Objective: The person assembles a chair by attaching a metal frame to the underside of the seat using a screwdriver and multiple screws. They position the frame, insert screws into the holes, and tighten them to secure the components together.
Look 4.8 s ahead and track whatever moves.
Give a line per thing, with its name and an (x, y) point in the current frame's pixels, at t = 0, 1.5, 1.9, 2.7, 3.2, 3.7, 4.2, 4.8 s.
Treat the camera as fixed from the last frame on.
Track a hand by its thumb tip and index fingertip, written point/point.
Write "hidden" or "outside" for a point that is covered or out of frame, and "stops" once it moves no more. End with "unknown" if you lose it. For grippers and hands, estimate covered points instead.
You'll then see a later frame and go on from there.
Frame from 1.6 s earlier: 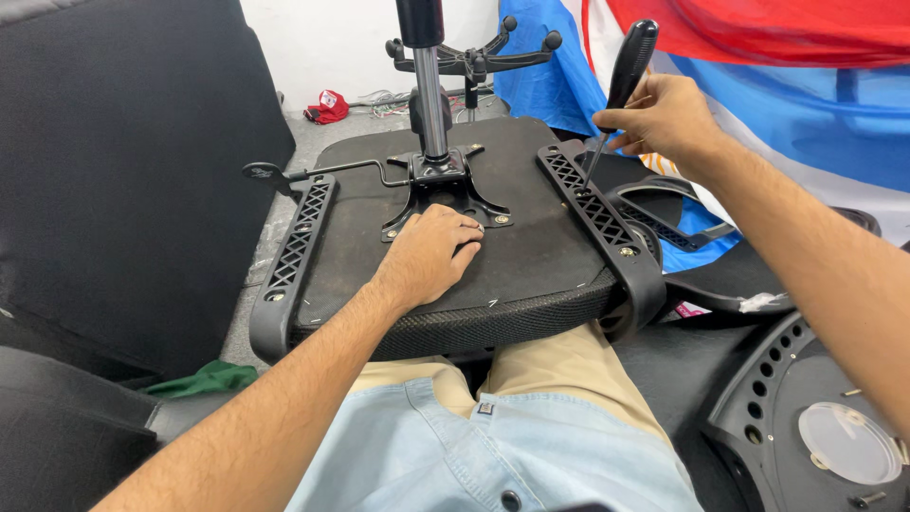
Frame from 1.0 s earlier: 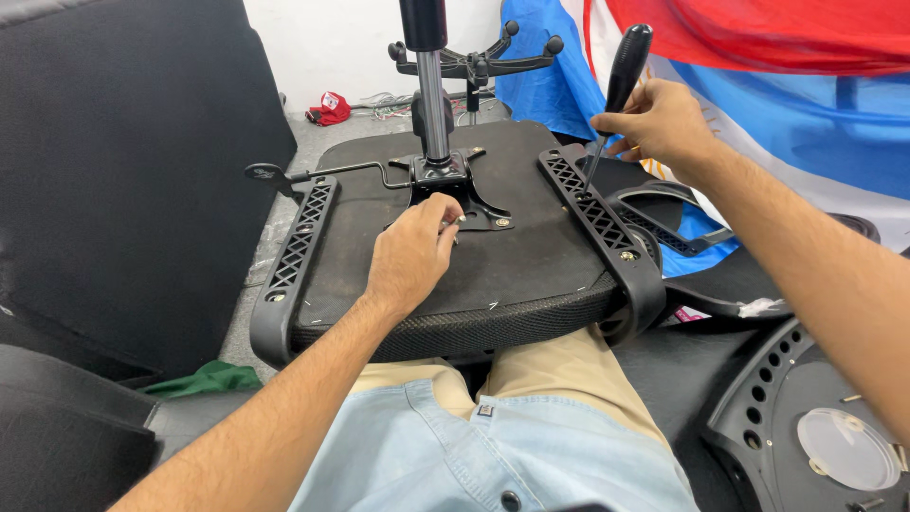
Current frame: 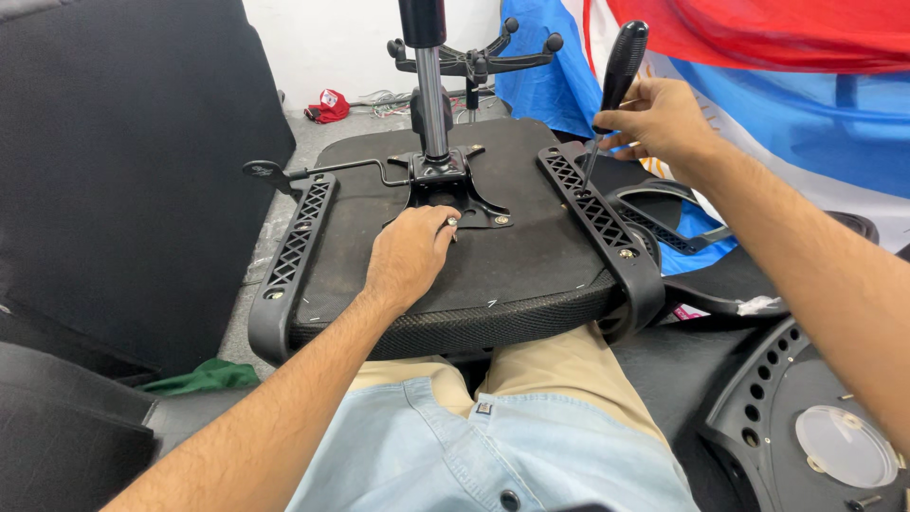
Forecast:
brass-colored screw: (452, 222) (362, 214) (364, 212) (400, 230) stops
left hand: (453, 229)/(454, 219) (367, 214)/(368, 200) (370, 212)/(370, 201) (399, 231)/(412, 226) stops

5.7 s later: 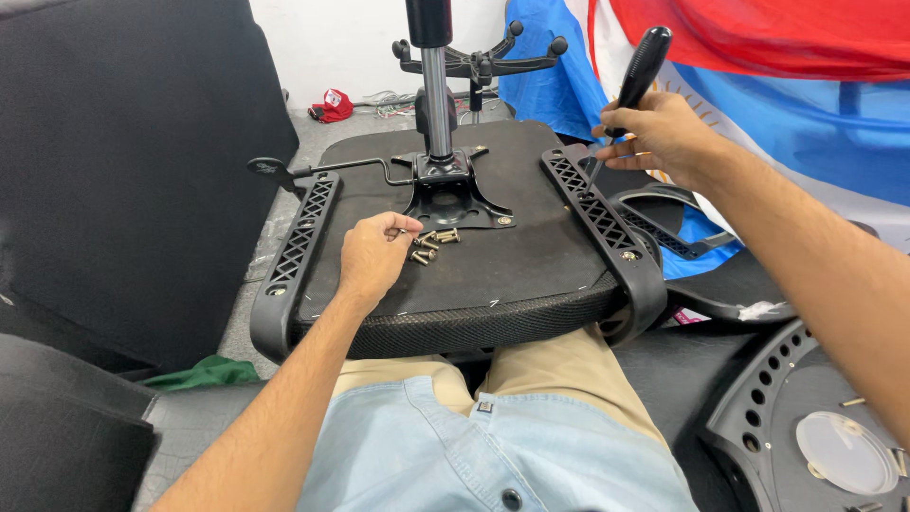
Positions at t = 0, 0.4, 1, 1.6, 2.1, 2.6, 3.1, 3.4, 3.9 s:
black-handled screwdriver: (627, 101) (615, 103) (643, 117) (598, 190) (599, 206) stops
right hand: (604, 117)/(607, 117) (600, 126)/(602, 129) (617, 131)/(625, 135) (561, 202)/(598, 194) (561, 212)/(598, 205) (563, 213)/(589, 207) (562, 208)/(583, 199) stops

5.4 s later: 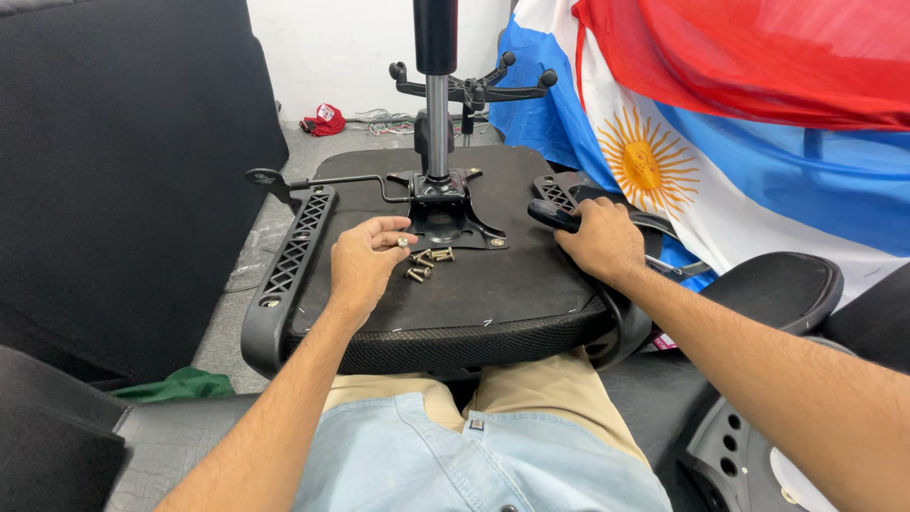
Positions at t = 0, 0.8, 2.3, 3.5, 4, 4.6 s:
black-handled screwdriver: (589, 229) (588, 228) (572, 227) (503, 232) (463, 244) (478, 246)
brass-colored screw: (401, 243) (397, 236) (423, 248) (404, 238) (404, 236) (435, 227)
left hand: (404, 251)/(407, 222) (396, 237)/(404, 226) (417, 245)/(427, 241) (410, 243)/(412, 226) (410, 243)/(400, 206) (427, 249)/(409, 209)
right hand: (558, 236)/(578, 216) (557, 236)/(578, 215) (551, 239)/(554, 218) (482, 250)/(487, 222) (436, 236)/(427, 213) (448, 217)/(450, 209)

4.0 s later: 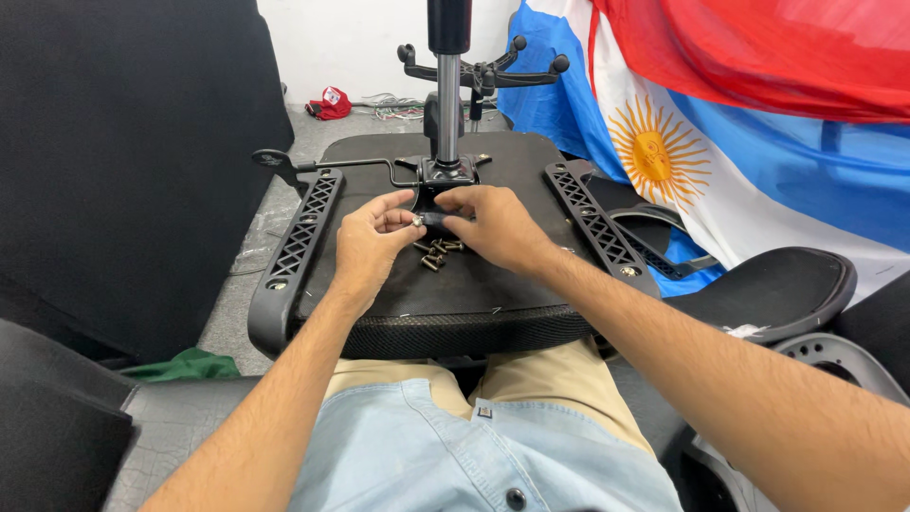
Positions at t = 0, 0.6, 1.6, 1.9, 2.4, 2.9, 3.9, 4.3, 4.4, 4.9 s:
black-handled screwdriver: (476, 232) (491, 235) stops
brass-colored screw: (417, 222) (448, 214) (570, 165) stops
left hand: (422, 229)/(413, 192) (440, 236)/(422, 195) (449, 203)/(444, 198) (449, 202)/(446, 199) (450, 207)/(448, 205) (449, 207)/(447, 206) (478, 247)/(474, 224) stops
right hand: (449, 223)/(441, 200) (461, 205)/(463, 196) (576, 164)/(574, 157) (576, 165)/(576, 159) (574, 171)/(574, 166) (579, 173)/(573, 168) (575, 175)/(574, 170) stops

